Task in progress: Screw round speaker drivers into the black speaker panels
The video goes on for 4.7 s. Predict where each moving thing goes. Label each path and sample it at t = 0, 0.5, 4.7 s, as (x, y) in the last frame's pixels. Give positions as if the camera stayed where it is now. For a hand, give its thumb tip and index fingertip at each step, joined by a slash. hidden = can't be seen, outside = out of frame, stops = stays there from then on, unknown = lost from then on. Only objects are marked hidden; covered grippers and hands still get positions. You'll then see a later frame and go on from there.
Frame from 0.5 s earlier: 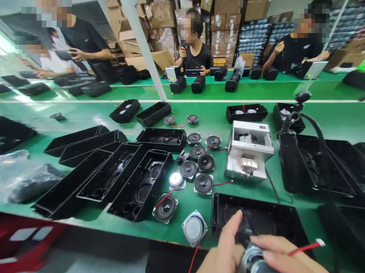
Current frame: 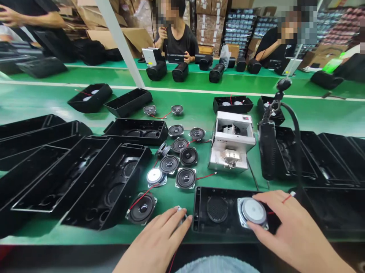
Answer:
round speaker driver with red wire: (253, 212) (249, 209) (245, 207)
round speaker driver with red wire: (179, 218) (217, 214) (214, 205)
left hand: (162, 244)/(194, 223) (215, 228)/(222, 209) (210, 235)/(221, 198)
right hand: (257, 215)/(256, 203) (253, 219)/(248, 201) (264, 145)/(262, 144)

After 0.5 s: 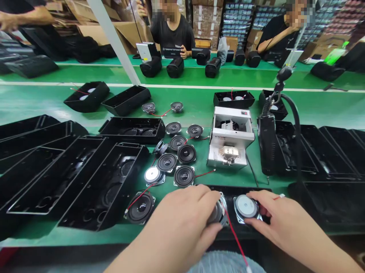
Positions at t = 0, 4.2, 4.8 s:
round speaker driver with red wire: (217, 211) (213, 203) hidden
black speaker panel: (234, 209) (231, 211) (226, 214)
left hand: (213, 226)/(219, 207) (209, 232)/(219, 195) (247, 228)/(238, 202)
right hand: (252, 215)/(246, 198) (262, 140)/(261, 140) unknown

